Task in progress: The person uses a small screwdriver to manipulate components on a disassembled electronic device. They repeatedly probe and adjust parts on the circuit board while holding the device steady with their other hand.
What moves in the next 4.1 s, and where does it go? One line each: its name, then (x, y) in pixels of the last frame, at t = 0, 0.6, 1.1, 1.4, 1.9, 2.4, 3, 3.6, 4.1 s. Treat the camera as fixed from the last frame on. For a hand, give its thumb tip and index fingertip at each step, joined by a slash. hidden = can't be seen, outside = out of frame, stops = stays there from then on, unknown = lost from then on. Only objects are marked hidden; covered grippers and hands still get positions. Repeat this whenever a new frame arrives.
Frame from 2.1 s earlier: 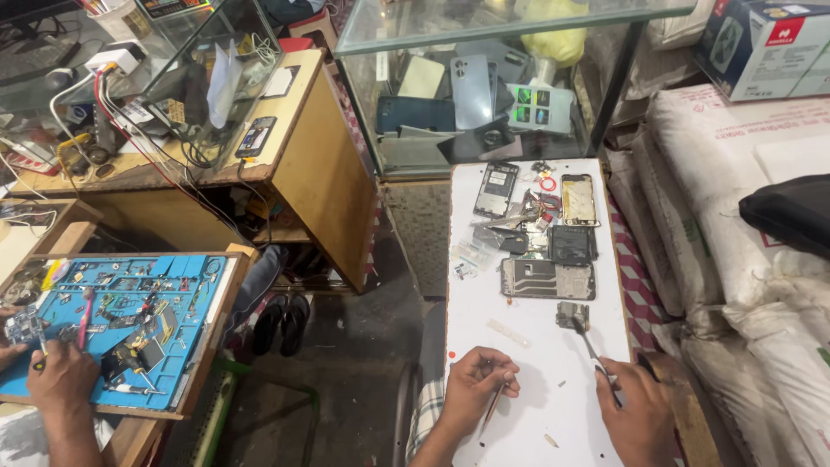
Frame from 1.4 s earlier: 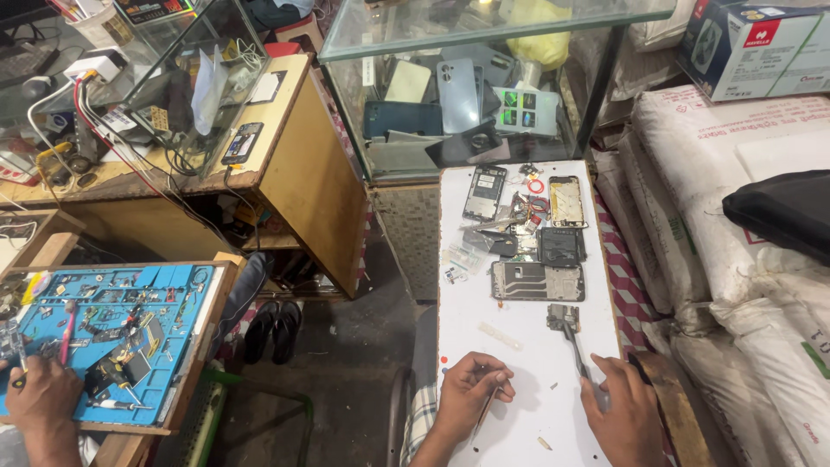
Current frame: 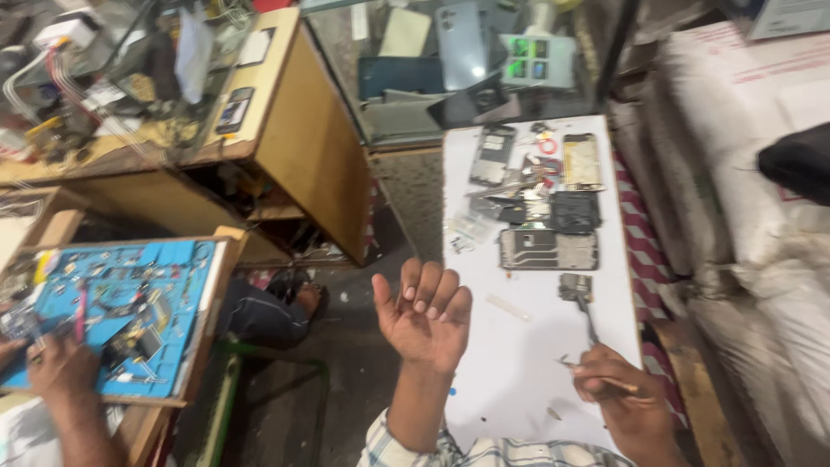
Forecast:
small copper screwdriver: (604, 379) (547, 362) (541, 369) (550, 377) (552, 374) (573, 376) (576, 307) (556, 306) (545, 315)
left hand: (374, 273)/(406, 300) (363, 299)/(426, 343) (381, 305)/(441, 360) (389, 308)/(446, 363) (384, 311)/(445, 365) (529, 390)/(515, 392) (568, 406)/(552, 357) (582, 416)/(588, 391) (598, 437)/(597, 396)
right hand: (589, 388)/(576, 374) (524, 370)/(510, 344) (515, 392)/(512, 368) (525, 396)/(520, 381) (528, 386)/(520, 381) (533, 384)/(542, 372) (538, 337)/(567, 349) (532, 334)/(554, 340) (529, 351)/(548, 352)

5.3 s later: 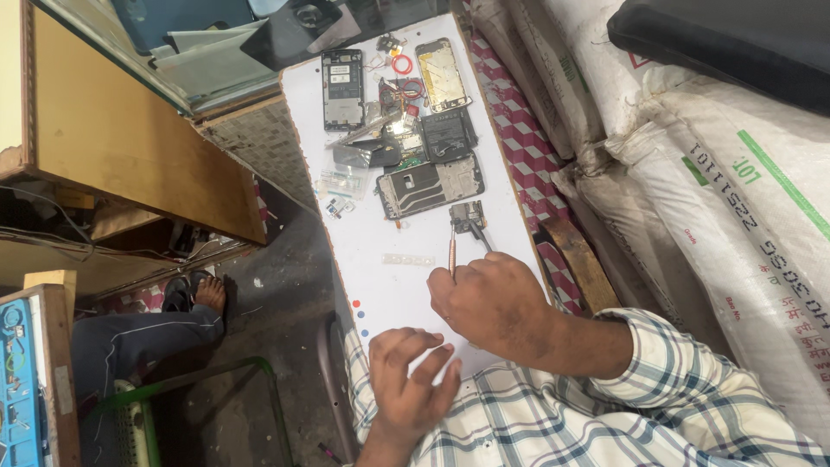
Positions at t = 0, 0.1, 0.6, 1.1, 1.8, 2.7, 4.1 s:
small copper screwdriver: (453, 257) (455, 255) (460, 249) (459, 250) (485, 233) (529, 206) (544, 197)
left hand: (456, 358)/(447, 348) (444, 344)/(431, 344) (412, 308)/(417, 319) (430, 309)/(427, 316) (433, 309)/(426, 316) (385, 285)/(386, 292) (363, 103)/(331, 76)
right hand: (446, 294)/(460, 297) (442, 292)/(459, 295) (442, 283)/(462, 288) (442, 288)/(457, 288) (472, 261)/(473, 254) (535, 220)/(526, 211) (540, 220)/(533, 211)

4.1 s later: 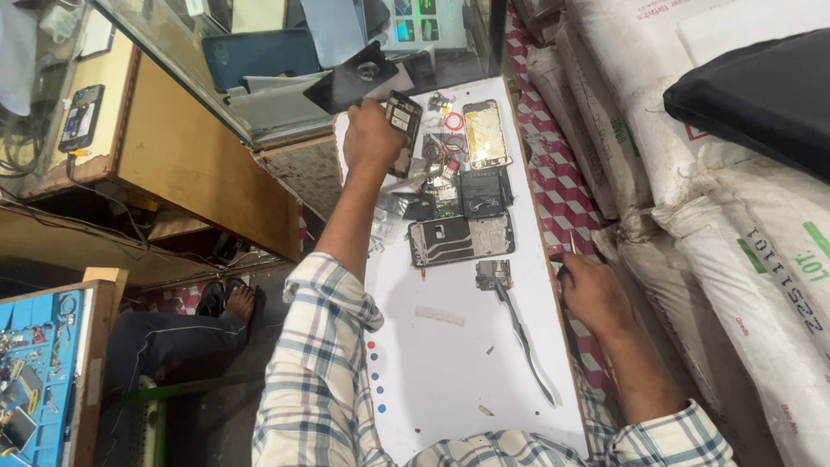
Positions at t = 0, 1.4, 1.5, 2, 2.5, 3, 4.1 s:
small copper screwdriver: (573, 249) (513, 246) (513, 250) (515, 253) (480, 307) (445, 373) (436, 428)
black cleaning toothbrush: (524, 341) (524, 341) (524, 341) (524, 341) (524, 341) (524, 341) (514, 323)
black phone chassis with white label: (399, 132) (377, 291) (378, 292) (383, 308) (384, 319) (384, 314) (384, 154)
left hand: (407, 143)/(381, 116) (369, 282)/(372, 272) (372, 285)/(372, 273) (373, 301)/(376, 289) (368, 311)/(384, 293) (373, 307)/(386, 280) (371, 134)/(357, 128)
right hand: (567, 272)/(560, 261) (523, 269)/(533, 229) (521, 269)/(535, 227) (522, 262)/(539, 249) (509, 314)/(518, 303) (471, 384)/(477, 373) (506, 352)/(520, 322)

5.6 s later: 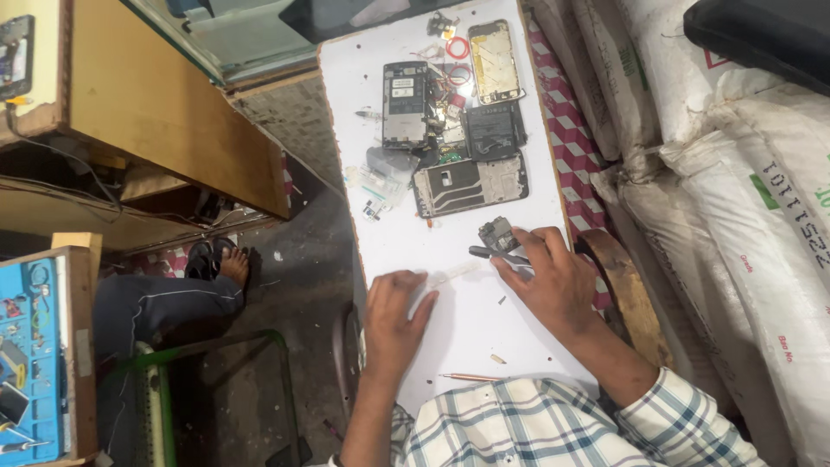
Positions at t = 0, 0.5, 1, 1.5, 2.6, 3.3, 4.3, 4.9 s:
black cleaning toothbrush: (516, 261) (512, 270) (517, 278) (525, 310) (506, 307) (516, 301) (533, 285) (530, 285)
small phone circuit board: (499, 235) (503, 239) (504, 244) (499, 259) (454, 246) (460, 259) stops
translucent plastic strip: (453, 274) (449, 270) (369, 187) hidden hidden hidden hidden hidden
left hand: (436, 296)/(424, 276) (434, 294)/(424, 280) (410, 211)/(398, 199) (433, 233)/(419, 218) (428, 243)/(460, 217) (450, 287)/(458, 229) (445, 283)/(453, 231) (438, 281)/(447, 241)
right hand: (495, 265)/(516, 232) (506, 264)/(520, 233) (506, 271)/(522, 238) (504, 291)/(512, 249) (500, 275)/(504, 233) (511, 268)/(481, 255) stops

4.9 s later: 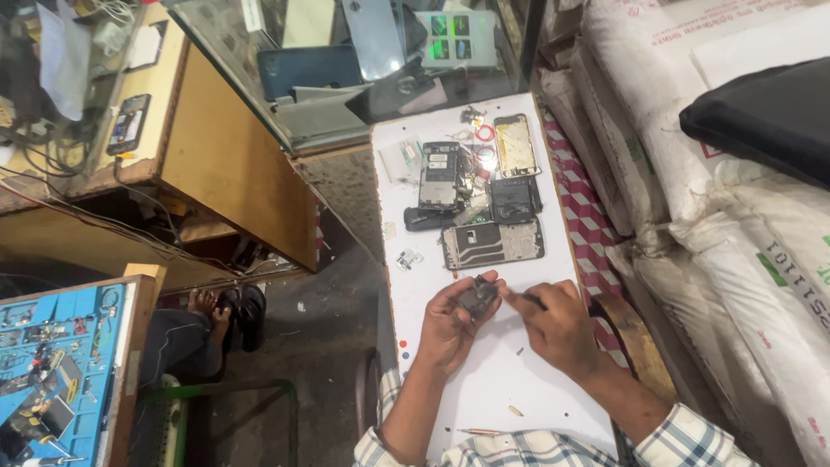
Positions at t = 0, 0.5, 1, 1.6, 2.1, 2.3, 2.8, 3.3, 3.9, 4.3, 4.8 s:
left hand: (462, 314)/(471, 281) (469, 312)/(478, 274) (472, 299)/(488, 278) (480, 300)/(495, 282) (464, 294)/(482, 275) stops

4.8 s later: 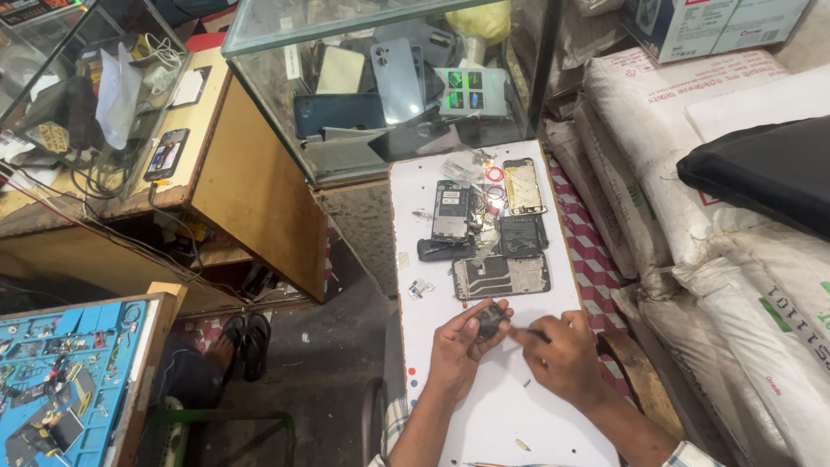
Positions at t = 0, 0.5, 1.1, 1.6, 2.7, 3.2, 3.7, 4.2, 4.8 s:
left hand: (473, 316)/(493, 302) (474, 317)/(492, 302) (472, 317)/(492, 302) (472, 317)/(492, 302) (472, 316)/(492, 298) (476, 320)/(493, 299) (478, 323)/(490, 297) (475, 323)/(485, 312) (502, 347)/(492, 300)

